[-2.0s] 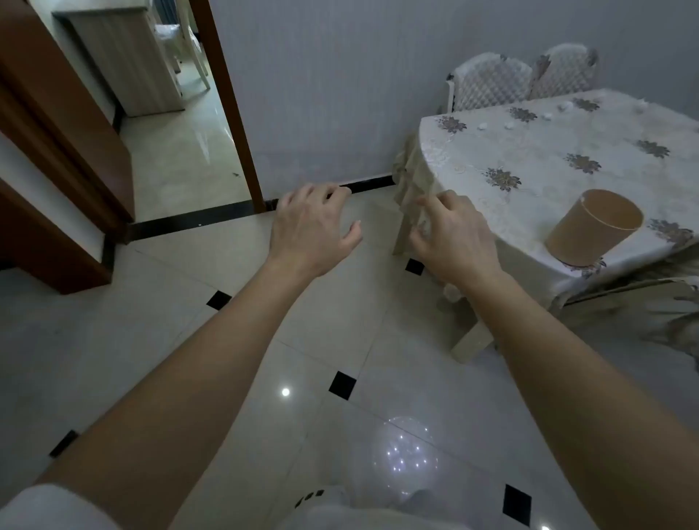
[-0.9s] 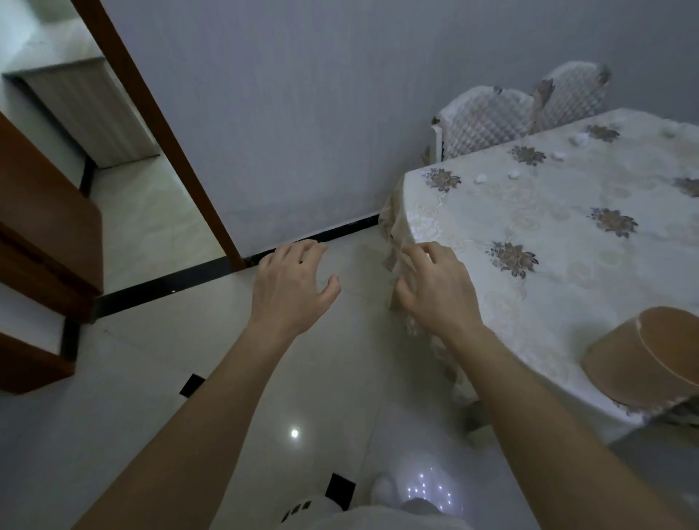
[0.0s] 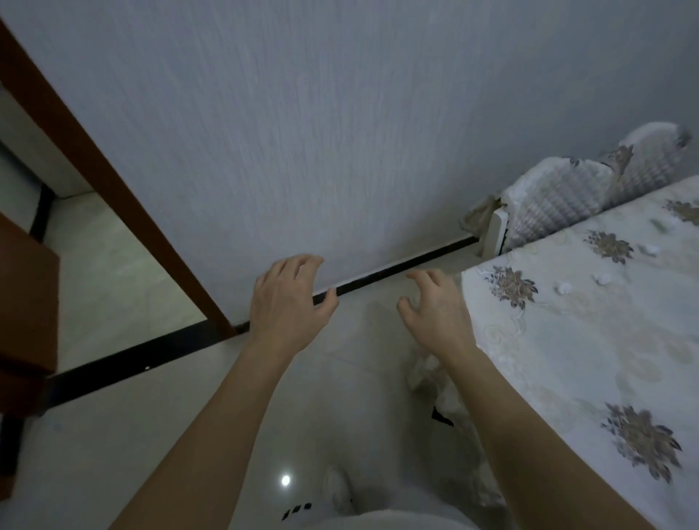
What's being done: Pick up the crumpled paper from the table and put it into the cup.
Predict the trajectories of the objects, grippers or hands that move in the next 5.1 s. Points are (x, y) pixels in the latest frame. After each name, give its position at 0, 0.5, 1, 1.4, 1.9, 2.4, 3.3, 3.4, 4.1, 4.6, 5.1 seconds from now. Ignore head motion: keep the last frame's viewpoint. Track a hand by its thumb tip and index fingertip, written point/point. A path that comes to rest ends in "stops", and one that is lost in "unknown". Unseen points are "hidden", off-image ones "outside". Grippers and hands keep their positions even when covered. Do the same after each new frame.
small crumpled white paper: (564, 287) (564, 287) (564, 287) (564, 287) (564, 287) (564, 287) (564, 287) (566, 291) (582, 288) (685, 249) outside
small crumpled white paper: (603, 279) (603, 279) (603, 279) (603, 279) (603, 279) (603, 279) (603, 279) (603, 279) (615, 270) (694, 217) outside
left hand: (329, 290)/(316, 264) (337, 212)/(331, 196) (398, 138)/(392, 130) (455, 127)/(454, 120) (553, 117)/(561, 117) (600, 195)/(615, 199) (597, 266)/(626, 276) (596, 271)/(624, 281) (612, 270)/(616, 274) (691, 219)/(692, 220) outside
right hand: (407, 301)/(410, 278) (388, 236)/(392, 222) (429, 157)/(435, 148) (482, 143)/(489, 137) (573, 164)/(587, 163) (578, 241)/(596, 251) (560, 274)/(572, 293) (556, 276)/(572, 292) (580, 280)/(579, 285) (680, 243)/(675, 241) (696, 216)/(683, 214)

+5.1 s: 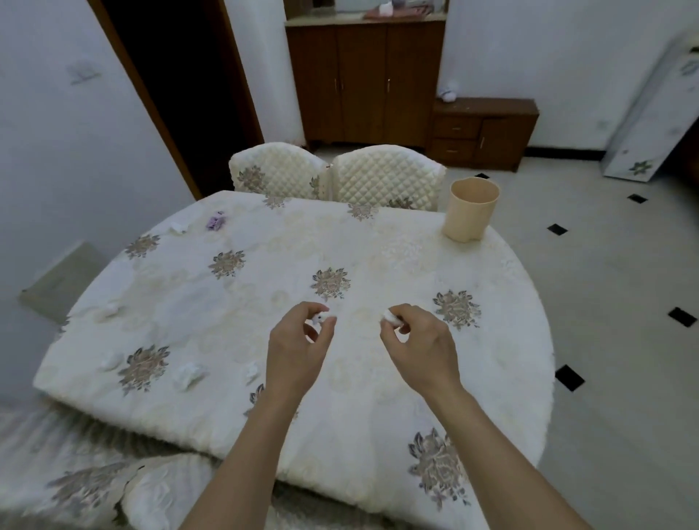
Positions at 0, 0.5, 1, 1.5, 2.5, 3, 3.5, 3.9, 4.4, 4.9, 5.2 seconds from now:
small crumpled white paper: (391, 318) (523, 402) (615, 457) outside outside (650, 182) (592, 132) (532, 124) (508, 142) (493, 154) (510, 170)
small crumpled white paper: (321, 318) (420, 362) (504, 393) (626, 347) (650, 230) (603, 172) (562, 132) (526, 125) (512, 150) (491, 170) (505, 174)
left hand: (331, 318)/(328, 314) (430, 369)/(426, 361) (519, 403)/(515, 394) (647, 353)/(645, 352) (664, 228)/(662, 228) (612, 169)/(611, 169) (567, 131)/(566, 132) (526, 126)/(524, 127) (507, 154)/(506, 155) (486, 169)/(469, 170) (489, 169)/(472, 174)
right hand: (388, 325)/(392, 335) (517, 410)/(513, 417) (614, 466)/(607, 468) outside outside (653, 181)/(656, 185) (593, 135)/(597, 136) (532, 128)/(536, 131) (505, 147)/(501, 150) (490, 160)/(473, 158) (488, 162)/(469, 159)

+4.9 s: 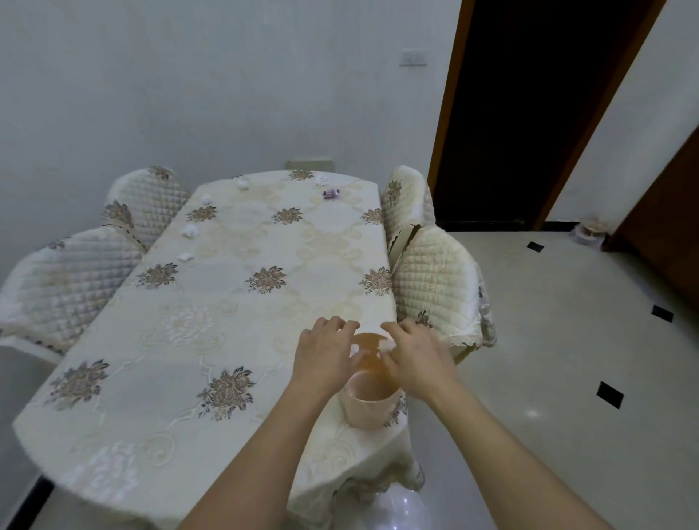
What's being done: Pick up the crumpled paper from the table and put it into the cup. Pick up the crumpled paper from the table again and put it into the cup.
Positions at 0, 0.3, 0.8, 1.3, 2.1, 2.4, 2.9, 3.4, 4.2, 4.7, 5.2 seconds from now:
small crumpled white paper: (386, 345) (367, 383) (367, 383) hidden hidden hidden hidden hidden hidden hidden hidden
small crumpled white paper: (354, 350) (359, 377) (359, 377) hidden hidden hidden hidden hidden hidden hidden hidden
left hand: (366, 349)/(356, 325) (360, 350)/(349, 330) (329, 303)/(317, 283) (168, 412)/(136, 394) outside outside outside outside outside outside (40, 187)/(50, 182)
right hand: (385, 348)/(383, 325) (385, 349)/(386, 324) (354, 300)/(355, 273) (223, 390)/(209, 356) outside outside outside outside outside outside (59, 208)/(70, 201)

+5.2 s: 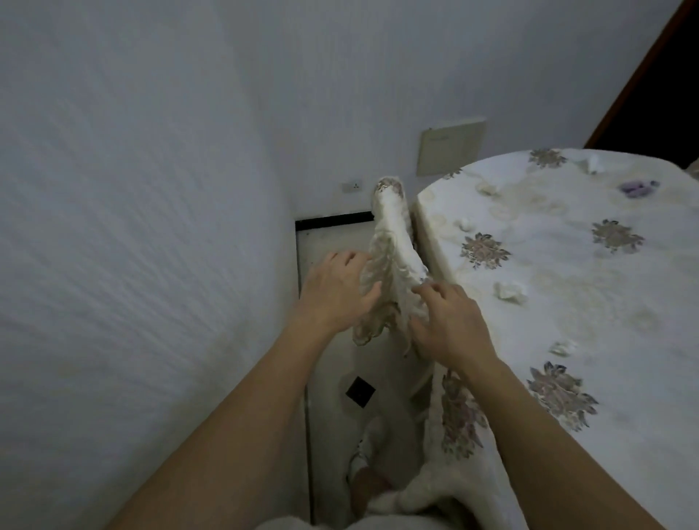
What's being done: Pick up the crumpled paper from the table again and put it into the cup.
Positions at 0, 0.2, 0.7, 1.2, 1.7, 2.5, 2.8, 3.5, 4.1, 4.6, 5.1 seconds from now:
crumpled white paper: (564, 349) (564, 349) (564, 349) (564, 349) (564, 349) (590, 311) (641, 259) outside outside outside hidden
larger crumpled white paper: (510, 292) (510, 292) (510, 292) (510, 292) (510, 292) (548, 269) (598, 221) (688, 229) outside outside hidden
left hand: (377, 283)/(367, 262) (393, 234)/(386, 218) (494, 227)/(495, 216) (515, 266)/(525, 257) (506, 300)/(525, 285) (549, 270)/(549, 268) (598, 225)/(595, 223) (687, 237)/(687, 235) outside outside unknown
right hand: (415, 318)/(416, 295) (423, 274)/(426, 258) (523, 267)/(535, 256) (583, 343)/(601, 341) (562, 348)/(589, 338) (584, 308)/(588, 310) (631, 255)/(645, 257) outside outside outside unknown

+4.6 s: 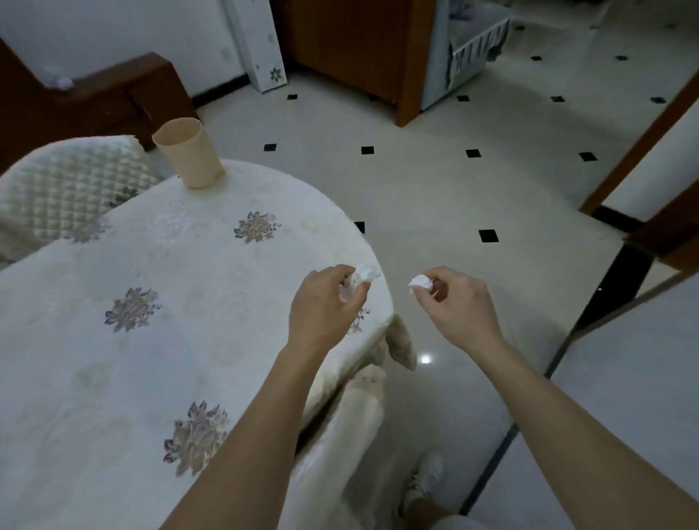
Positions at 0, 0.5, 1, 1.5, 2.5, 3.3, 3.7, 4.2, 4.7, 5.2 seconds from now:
crumpled white paper: (421, 283) (448, 214) (438, 134) (395, 93) (296, 49) (186, 50) (137, 68) (119, 89) (150, 98) (175, 101)
larger crumpled white paper: (362, 278) (387, 210) (395, 141) (360, 102) (278, 62) (168, 63) (127, 73) (139, 82) (170, 97) (179, 97)
left hand: (364, 283)/(355, 276) (397, 207)/(385, 210) (405, 132)/(396, 139) (369, 90)/(362, 98) (285, 48)/(281, 55) (171, 50)/(171, 57) (128, 59)/(134, 70) (138, 75)/(147, 77) (171, 89)/(175, 96) (170, 108)/(168, 119)
right hand: (416, 287)/(420, 287) (450, 211)/(450, 215) (440, 126)/(441, 132) (398, 83)/(399, 90) (298, 38)/(301, 44) (185, 40)/(189, 45) (137, 59)/(141, 63) (120, 78)/(123, 82) (151, 83)/(152, 91) (159, 104)/(148, 114)

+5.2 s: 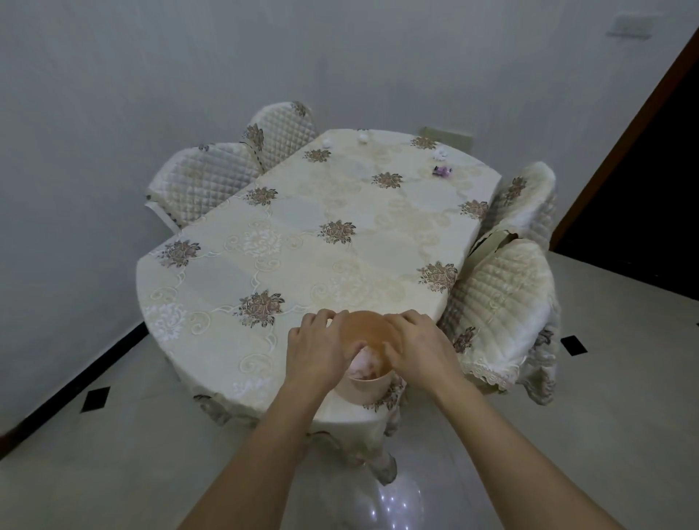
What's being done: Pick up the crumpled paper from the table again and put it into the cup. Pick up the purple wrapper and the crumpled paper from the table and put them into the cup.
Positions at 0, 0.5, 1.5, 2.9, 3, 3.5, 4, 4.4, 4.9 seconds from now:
left hand: (363, 341)/(345, 313) (358, 315)/(345, 292) (588, 348)/(584, 316) outside outside (677, 170)/(665, 159) (639, 134)/(627, 126) (615, 102)/(602, 96) (574, 93)/(560, 90)
right hand: (386, 342)/(387, 318) (393, 308)/(394, 280) (655, 398)/(678, 372) outside outside outside (669, 141)/(668, 133) (640, 104)/(635, 96) (589, 95)/(582, 90)

